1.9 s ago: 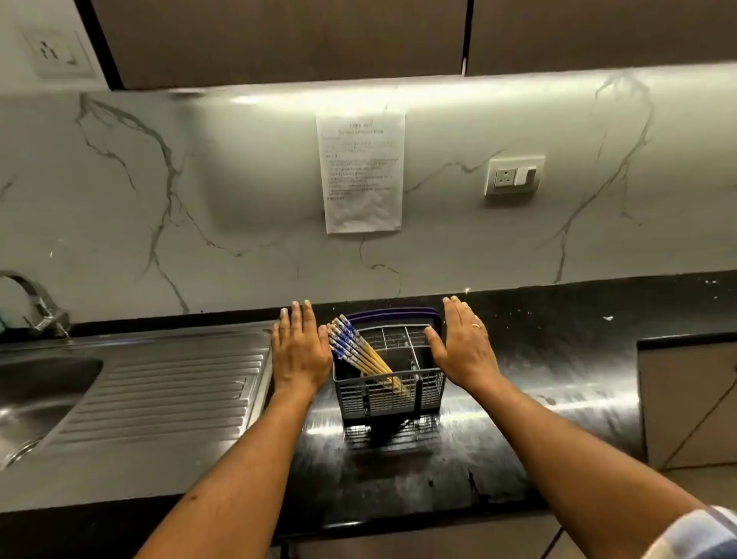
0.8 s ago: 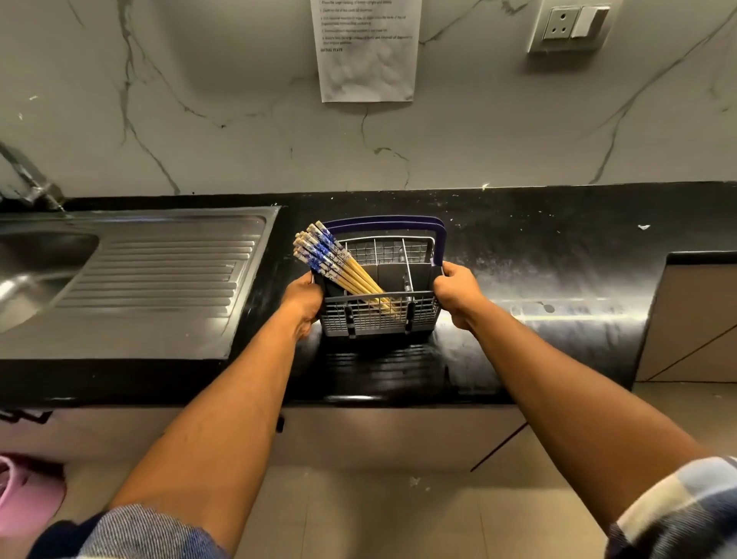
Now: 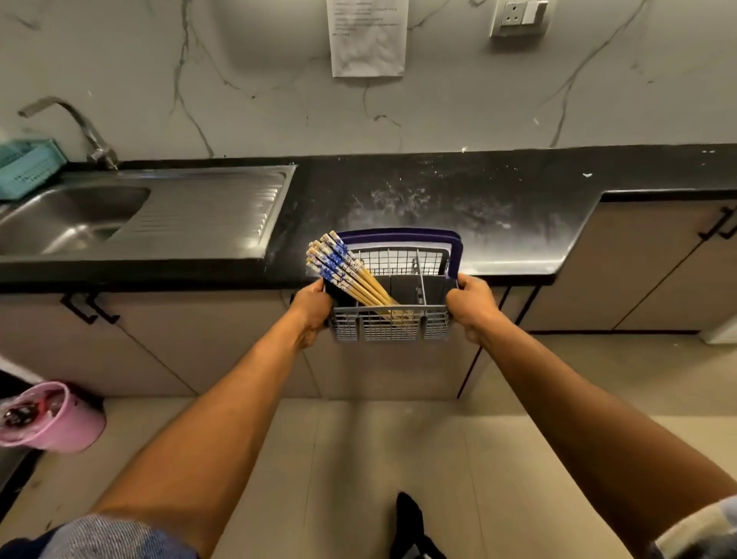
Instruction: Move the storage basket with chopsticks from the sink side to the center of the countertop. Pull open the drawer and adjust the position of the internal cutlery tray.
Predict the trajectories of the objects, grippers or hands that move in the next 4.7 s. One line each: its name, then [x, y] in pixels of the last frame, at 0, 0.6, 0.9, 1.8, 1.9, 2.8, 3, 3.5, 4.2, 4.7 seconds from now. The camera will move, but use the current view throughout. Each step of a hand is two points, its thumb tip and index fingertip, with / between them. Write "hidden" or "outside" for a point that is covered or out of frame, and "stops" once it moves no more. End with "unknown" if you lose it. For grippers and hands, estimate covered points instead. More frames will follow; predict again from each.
grey cutlery basket with purple handle: [390, 292] [376, 482] outside hidden hidden hidden hidden hidden hidden hidden
bundle of blue-patterned wooden chopsticks: [354, 275] [323, 468] outside hidden hidden hidden hidden hidden hidden hidden
left hand: [334, 303]/[348, 286] [311, 515]/[316, 490] outside unknown
right hand: [444, 301]/[433, 285] [430, 467]/[420, 439] outside/[381, 557] unknown

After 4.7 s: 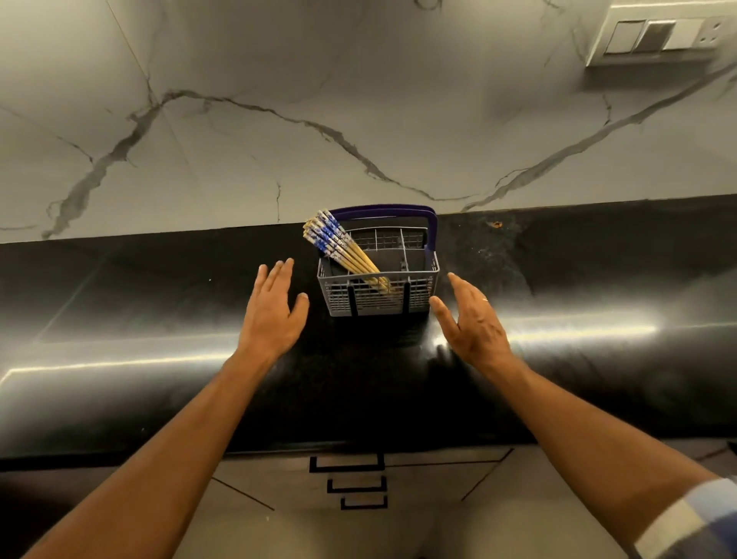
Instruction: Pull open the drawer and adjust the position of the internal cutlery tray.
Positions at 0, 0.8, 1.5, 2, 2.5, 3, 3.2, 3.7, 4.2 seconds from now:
kitchen drawer with black handle: [347, 462] [346, 462] [342, 481] [341, 510] outside outside stops
white hinged plastic cutlery tray: hidden hidden hidden [428, 479] [444, 542] outside outside outside outside
left hand: [301, 294]/[287, 262] [343, 499]/[344, 455] [326, 508]/[337, 494] outside/[342, 548] outside outside/[372, 558] outside outside outside
right hand: [435, 301]/[451, 276] [462, 470]/[459, 470] [509, 509]/[511, 468] [507, 536]/[495, 500] outside outside outside outside outside

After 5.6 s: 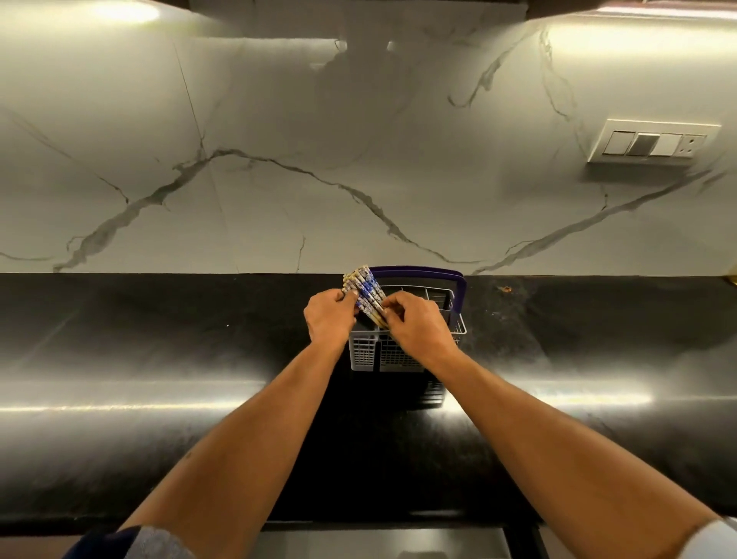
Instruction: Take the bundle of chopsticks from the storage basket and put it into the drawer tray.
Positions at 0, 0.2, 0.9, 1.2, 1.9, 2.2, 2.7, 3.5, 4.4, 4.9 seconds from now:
pair of blue-patterned wooden chopsticks: hidden [362, 300] [470, 257] [528, 290] outside outside outside outside outside outside
left hand: [352, 291]/[357, 302] [347, 282]/[352, 290] [418, 165]/[430, 127] [460, 181]/[481, 153] [504, 533]/[497, 497] outside outside outside [392, 363]/[396, 357] [360, 290]/[358, 302]
right hand: [386, 312]/[381, 306] [391, 311]/[387, 302] [430, 277]/[421, 271] [462, 300]/[453, 297] outside outside outside outside [457, 383]/[455, 381] [383, 306]/[378, 312]

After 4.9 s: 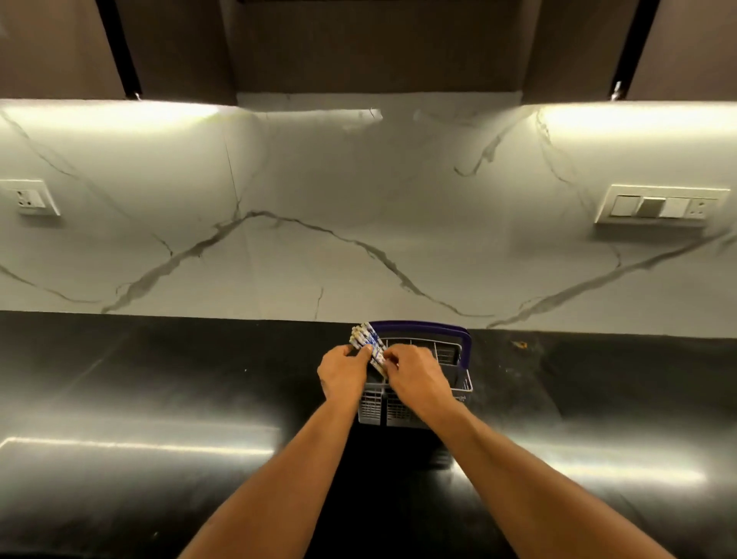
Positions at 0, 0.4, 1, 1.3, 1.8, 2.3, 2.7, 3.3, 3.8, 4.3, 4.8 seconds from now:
pair of blue-patterned wooden chopsticks: hidden hidden [370, 332] [373, 297] [363, 315] outside outside outside outside outside outside
left hand: [367, 343]/[365, 354] [361, 346]/[365, 356] [356, 307]/[356, 317] [364, 242]/[365, 230] [379, 217]/[380, 182] [456, 405]/[460, 366] outside outside outside outside outside
right hand: [387, 360]/[382, 366] [376, 357]/[373, 365] [381, 332]/[377, 332] [369, 291]/[363, 301] [383, 289]/[375, 289] [458, 488]/[451, 489] outside outside outside outside outside

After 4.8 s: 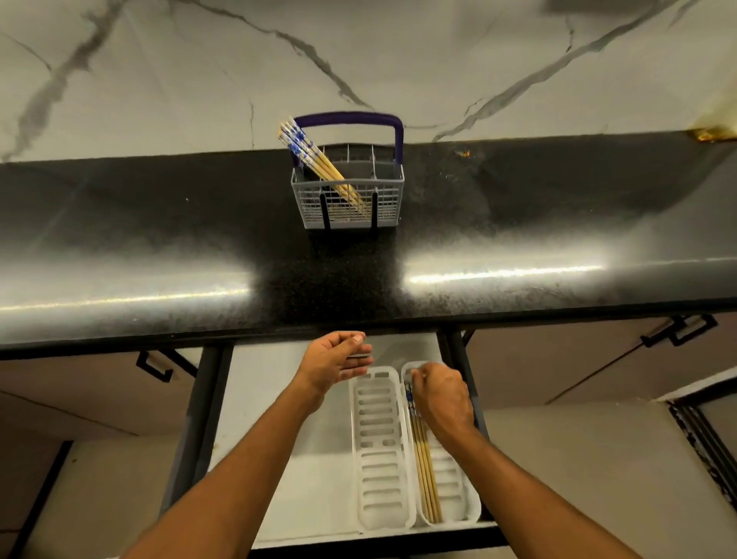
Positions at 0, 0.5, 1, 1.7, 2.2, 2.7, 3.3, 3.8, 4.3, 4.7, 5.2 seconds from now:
pair of blue-patterned wooden chopsticks: hidden hidden hidden [280, 120] [307, 24] [430, 123] [444, 275] [442, 436] [432, 447] stops
left hand: [358, 334]/[364, 334] [316, 186]/[320, 186] [294, 144]/[296, 157] [280, 101]/[284, 118] outside [389, 38]/[398, 20] [421, 184]/[424, 175] [375, 377]/[377, 380] [364, 381]/[368, 385] [363, 374]/[365, 377] [366, 372]/[366, 376]
right hand: [415, 364]/[416, 381] [389, 207]/[390, 219] [335, 161]/[339, 166] [350, 177]/[350, 180] [353, 99]/[346, 91] [404, 153]/[393, 150] [424, 266]/[416, 267] [438, 426]/[436, 427] [441, 433]/[436, 432] [439, 437]/[436, 434] [439, 439]/[436, 439]

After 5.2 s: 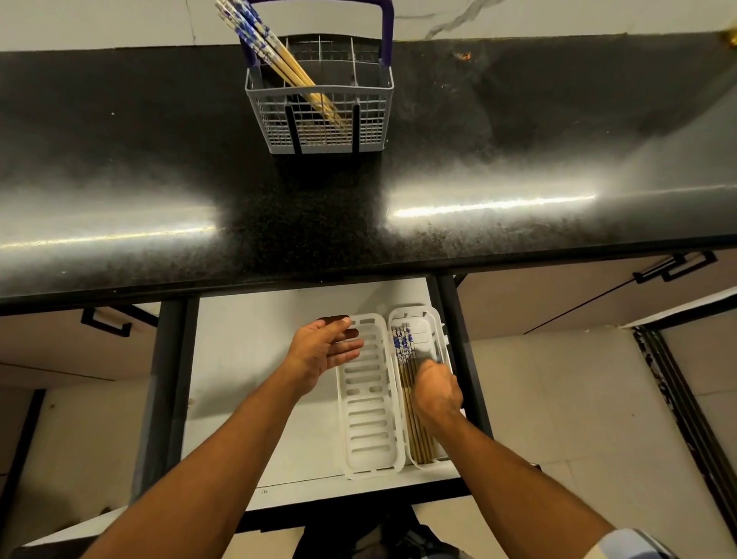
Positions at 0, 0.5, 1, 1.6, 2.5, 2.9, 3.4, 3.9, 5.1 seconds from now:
pair of blue-patterned wooden chopsticks: hidden hidden hidden hidden [273, 58] [250, 19] outside outside [434, 373]
left hand: [349, 321]/[350, 324] [351, 313]/[351, 316] [337, 193]/[342, 194] [251, 10]/[261, 43] [234, 14]/[223, 10] outside outside outside [341, 291]/[369, 308]
right hand: [427, 383]/[424, 382] [428, 384]/[426, 383] [380, 232]/[387, 242] outside [318, 39]/[322, 55] [317, 30]/[316, 41] outside outside [428, 369]/[430, 379]

